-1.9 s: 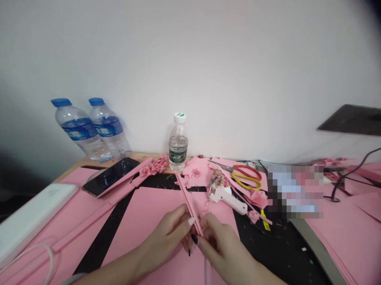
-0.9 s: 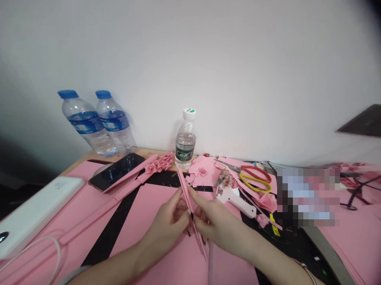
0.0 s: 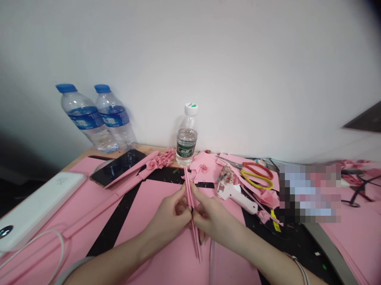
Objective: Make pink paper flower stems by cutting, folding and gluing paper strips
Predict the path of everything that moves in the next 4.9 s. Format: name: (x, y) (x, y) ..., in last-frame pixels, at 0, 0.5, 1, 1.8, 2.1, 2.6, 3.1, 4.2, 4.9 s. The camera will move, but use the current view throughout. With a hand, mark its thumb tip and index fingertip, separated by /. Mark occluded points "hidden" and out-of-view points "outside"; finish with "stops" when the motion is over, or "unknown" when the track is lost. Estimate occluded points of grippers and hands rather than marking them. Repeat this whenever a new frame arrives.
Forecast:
folded pink paper strip: (192, 212) (193, 213) (193, 216) (195, 215) stops
left hand: (189, 213)/(198, 190) (191, 214)/(197, 207) (189, 216)/(202, 206) (192, 212)/(203, 195) (194, 204)/(196, 214) (189, 208)/(195, 205) (191, 203)/(191, 211) (192, 209)/(198, 213) (192, 204)/(194, 214)
right hand: (194, 219)/(183, 188) (197, 217)/(181, 202) (199, 213)/(187, 210) (198, 205)/(192, 212) (202, 206)/(198, 217) (200, 206)/(197, 210) (201, 208)/(196, 205) (199, 205)/(193, 206) (201, 204)/(197, 210)

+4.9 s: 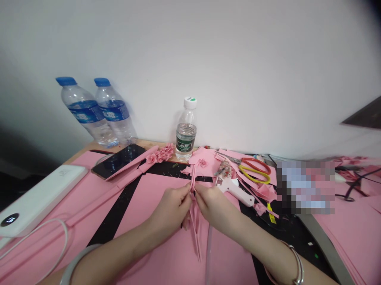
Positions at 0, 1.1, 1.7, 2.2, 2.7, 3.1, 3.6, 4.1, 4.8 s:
folded pink paper strip: (193, 210) (194, 202) (197, 185) (201, 175) (204, 177) (204, 174) (205, 176) (204, 176) (207, 180)
left hand: (191, 196)/(192, 206) (195, 198)/(197, 198) (194, 187)/(197, 186) (200, 183)/(211, 171) (202, 182)/(209, 168) (201, 181)/(211, 177) (203, 182)/(209, 164) (204, 180)/(212, 168) (203, 189)/(210, 166)
right hand: (200, 196)/(195, 202) (198, 198)/(190, 202) (203, 189)/(198, 187) (203, 184)/(199, 181) (206, 185)/(196, 180) (206, 183)/(203, 188) (206, 184)/(198, 179) (206, 184)/(198, 180) (211, 186)/(204, 185)

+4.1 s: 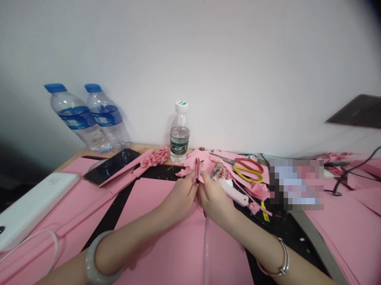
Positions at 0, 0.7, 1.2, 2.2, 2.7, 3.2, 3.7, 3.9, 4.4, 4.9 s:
folded pink paper strip: (198, 177) (201, 181) (207, 170) (190, 168) (191, 168) (201, 176) (203, 179) (203, 179) (199, 177) (194, 178)
hot glue gun: (223, 183) (223, 183) (230, 178) (242, 171) (234, 183) (220, 195) (216, 197) (216, 198) (215, 194) (228, 184)
left hand: (198, 181)/(206, 169) (197, 191)/(204, 167) (200, 188)/(201, 195) (184, 185)/(190, 178) (185, 185)/(189, 183) (188, 197)/(191, 197) (188, 197)/(193, 192) (189, 197)/(194, 190) (189, 200)/(193, 184) (181, 194)/(185, 182)
right hand: (200, 186)/(193, 182) (205, 187)/(198, 186) (208, 168)/(206, 175) (239, 182)/(238, 181) (232, 191)/(239, 203) (222, 203)/(223, 212) (219, 206)/(226, 217) (219, 206)/(225, 215) (218, 204)/(222, 211) (223, 191)/(226, 199)

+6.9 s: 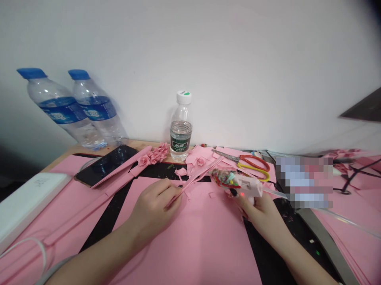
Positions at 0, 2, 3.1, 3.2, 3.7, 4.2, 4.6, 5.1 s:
folded pink paper strip: (196, 177) (203, 169) (202, 175) (202, 175) (199, 172) (216, 184) (211, 188) (207, 188)
hot glue gun: hidden (265, 177) (250, 178) (249, 178) (255, 175) (226, 178) stops
left hand: (178, 190)/(181, 200) (181, 185)/(179, 190) (185, 190)/(182, 192) (185, 190)/(182, 192) (181, 188)/(178, 188) (177, 189)/(180, 191) (175, 187)/(180, 189) (174, 185)/(169, 175)

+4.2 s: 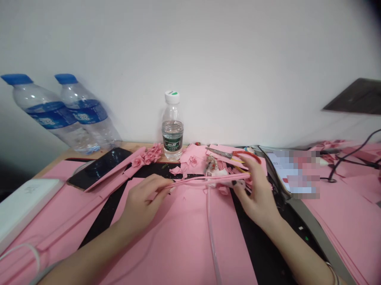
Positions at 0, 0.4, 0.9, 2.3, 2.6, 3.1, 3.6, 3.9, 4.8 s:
folded pink paper strip: (208, 180) (203, 183) (200, 184) (203, 172) (200, 184) (196, 191) (197, 188) stops
left hand: (171, 186)/(174, 188) (168, 185)/(174, 187) (168, 183)/(163, 174) (156, 170)/(156, 173) (169, 184)/(172, 170) (174, 190)/(179, 190) (174, 190)/(179, 184) (172, 185)/(172, 171) (151, 165)/(150, 184)
right hand: (235, 182)/(236, 159) (231, 185)/(223, 180) (231, 185)/(224, 184) (238, 181)/(231, 179) (230, 186)/(223, 184) (221, 193)/(215, 192) (224, 191)/(217, 192) (226, 189)/(219, 190) (226, 188)/(219, 188)

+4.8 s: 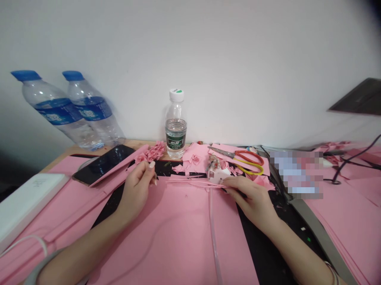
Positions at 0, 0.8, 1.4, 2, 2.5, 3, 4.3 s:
left hand: (154, 162)/(153, 181) (179, 188)/(180, 177) (175, 186)/(179, 189) (173, 186)/(176, 187) (172, 185)/(175, 185) (177, 189)/(183, 189) (177, 189)/(180, 180)

